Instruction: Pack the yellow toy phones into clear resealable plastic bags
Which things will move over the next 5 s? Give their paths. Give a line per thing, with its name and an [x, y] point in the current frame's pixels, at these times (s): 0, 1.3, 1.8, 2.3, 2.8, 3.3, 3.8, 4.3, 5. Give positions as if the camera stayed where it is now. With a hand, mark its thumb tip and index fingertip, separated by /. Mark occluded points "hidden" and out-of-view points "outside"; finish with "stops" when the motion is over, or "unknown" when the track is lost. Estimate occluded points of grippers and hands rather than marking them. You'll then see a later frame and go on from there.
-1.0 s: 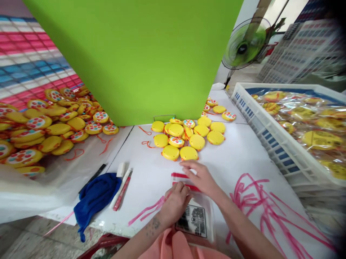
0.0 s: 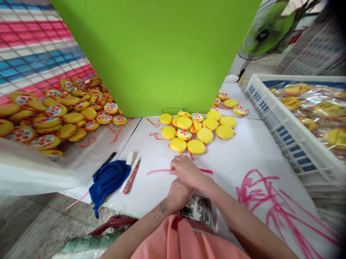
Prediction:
yellow toy phone: [196, 147] [196, 147] [196, 147] [196, 147] [194, 146] [210, 156] [213, 169] [197, 186] [197, 209]
right hand: [170, 171]/[172, 171] [240, 151]/[235, 141] [266, 150]/[264, 143] unknown

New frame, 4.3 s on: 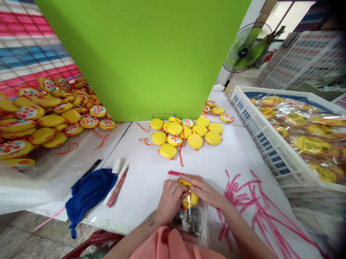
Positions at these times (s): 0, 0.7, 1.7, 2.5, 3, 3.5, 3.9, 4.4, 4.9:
yellow toy phone: [188, 194] [187, 219] [188, 211] [187, 205] [187, 205] [187, 205] [188, 201] [190, 202] hidden
clear resealable plastic bag: [189, 212] [188, 211] [188, 209] [187, 206] [188, 206] [188, 205] [189, 200] [191, 201] hidden
left hand: [187, 193]/[187, 193] [186, 192]/[189, 195] [183, 189]/[190, 186] [177, 182]/[177, 182] [180, 186]/[179, 185] [179, 185]/[178, 187] [177, 185]/[180, 182] [178, 187]/[177, 197] [182, 198]/[185, 191]
right hand: [191, 186]/[182, 175] [198, 181]/[193, 172] [185, 185]/[176, 175] [241, 176]/[237, 172] [228, 173]/[224, 161] [227, 167]/[225, 161] [203, 183]/[201, 182] [205, 181]/[201, 175] [220, 153]/[223, 143]

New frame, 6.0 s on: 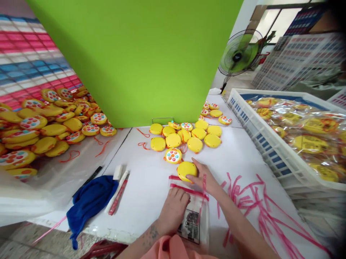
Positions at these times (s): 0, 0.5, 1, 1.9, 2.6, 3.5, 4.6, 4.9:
yellow toy phone: [187, 171] [200, 183] [197, 184] [188, 203] [189, 213] [188, 209] stops
clear resealable plastic bag: [191, 218] [191, 219] [191, 220] [190, 217] [189, 209] stops
left hand: [187, 202]/[189, 201] [188, 201]/[189, 190] [190, 202]/[191, 201] [188, 198]/[187, 197] [179, 190]/[180, 186] stops
right hand: [189, 176]/[192, 159] [204, 179]/[202, 168] [199, 176]/[195, 169] [199, 190]/[195, 182] [201, 182]/[199, 173] [203, 176]/[198, 173] [242, 170]/[239, 162] [189, 182]/[184, 178]

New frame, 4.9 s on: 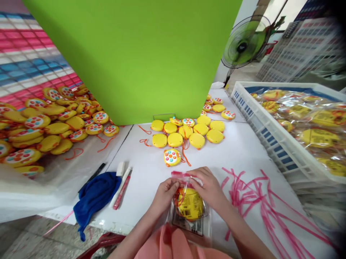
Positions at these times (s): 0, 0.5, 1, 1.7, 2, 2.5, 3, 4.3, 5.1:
yellow toy phone: [190, 204] [192, 208] [188, 205] [188, 205] [188, 204] [190, 200] [218, 164] hidden hidden
clear resealable plastic bag: [191, 204] [193, 208] [189, 206] [189, 206] [188, 204] [191, 200] [218, 163] hidden hidden
yellow toy phone: [172, 157] [172, 157] [172, 157] [172, 157] [172, 157] [172, 157] [172, 157] [206, 179] [192, 195]
left hand: [180, 183]/[182, 185] [187, 185]/[191, 186] [180, 181]/[181, 182] [182, 184]/[181, 183] [181, 184]/[182, 184] [176, 185]/[178, 188] [184, 189]/[182, 193] [190, 192]/[191, 179] [189, 190]/[192, 191]
right hand: [191, 178]/[186, 174] [190, 176]/[182, 171] [240, 171]/[236, 169] [251, 174]/[250, 167] [200, 182]/[196, 180] [208, 179]/[205, 180] [242, 161]/[242, 164] [208, 179]/[205, 164] [204, 176]/[199, 176]

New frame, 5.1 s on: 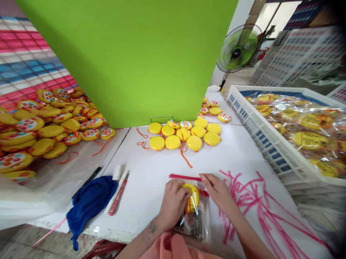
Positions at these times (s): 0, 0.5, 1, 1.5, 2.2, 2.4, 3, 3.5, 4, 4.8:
yellow toy phone: [190, 198] [189, 216] [188, 208] [191, 212] [195, 209] [195, 209] [195, 209] [195, 203] [195, 204] hidden
clear resealable plastic bag: [191, 214] [190, 212] [189, 206] [191, 210] [195, 208] [195, 208] [195, 208] [196, 202] [196, 203] hidden
left hand: [187, 193]/[190, 194] [188, 194]/[190, 194] [181, 185]/[180, 189] [186, 190]/[191, 189] [184, 187]/[183, 186] [183, 186]/[183, 186] [183, 186]/[183, 187] [181, 186]/[183, 183] [179, 186]/[181, 193] [186, 190]/[188, 186]
right hand: [201, 179]/[197, 179] [198, 181]/[194, 174] [202, 180]/[200, 172] [187, 183]/[178, 174] [255, 168]/[260, 165] [263, 169]/[268, 167] [218, 189]/[220, 198] [206, 185]/[206, 184] [203, 183]/[204, 189] [238, 145]/[240, 138]

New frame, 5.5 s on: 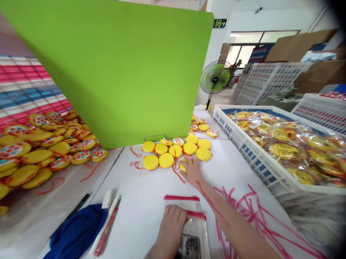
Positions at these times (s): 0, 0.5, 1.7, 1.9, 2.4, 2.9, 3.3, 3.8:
yellow toy phone: [187, 166] [196, 190] [187, 226] [187, 225] [190, 254] [188, 234] [190, 230] [191, 234]
clear resealable plastic bag: [190, 237] [190, 237] [190, 246] [191, 246] [190, 241] [187, 230] [189, 227] [190, 232]
left hand: [184, 218]/[187, 218] [188, 226]/[186, 220] [185, 220]/[188, 219] [184, 219]/[186, 216] [186, 219]/[188, 223] [175, 206]/[174, 201] [176, 204]/[173, 209] [181, 211]/[184, 203]
right hand: [181, 171]/[180, 161] [198, 191]/[195, 178] [186, 207]/[178, 208] [195, 194]/[190, 197] [192, 202]/[186, 194] [199, 199]/[194, 191] [202, 195]/[198, 187] [182, 208]/[173, 195]

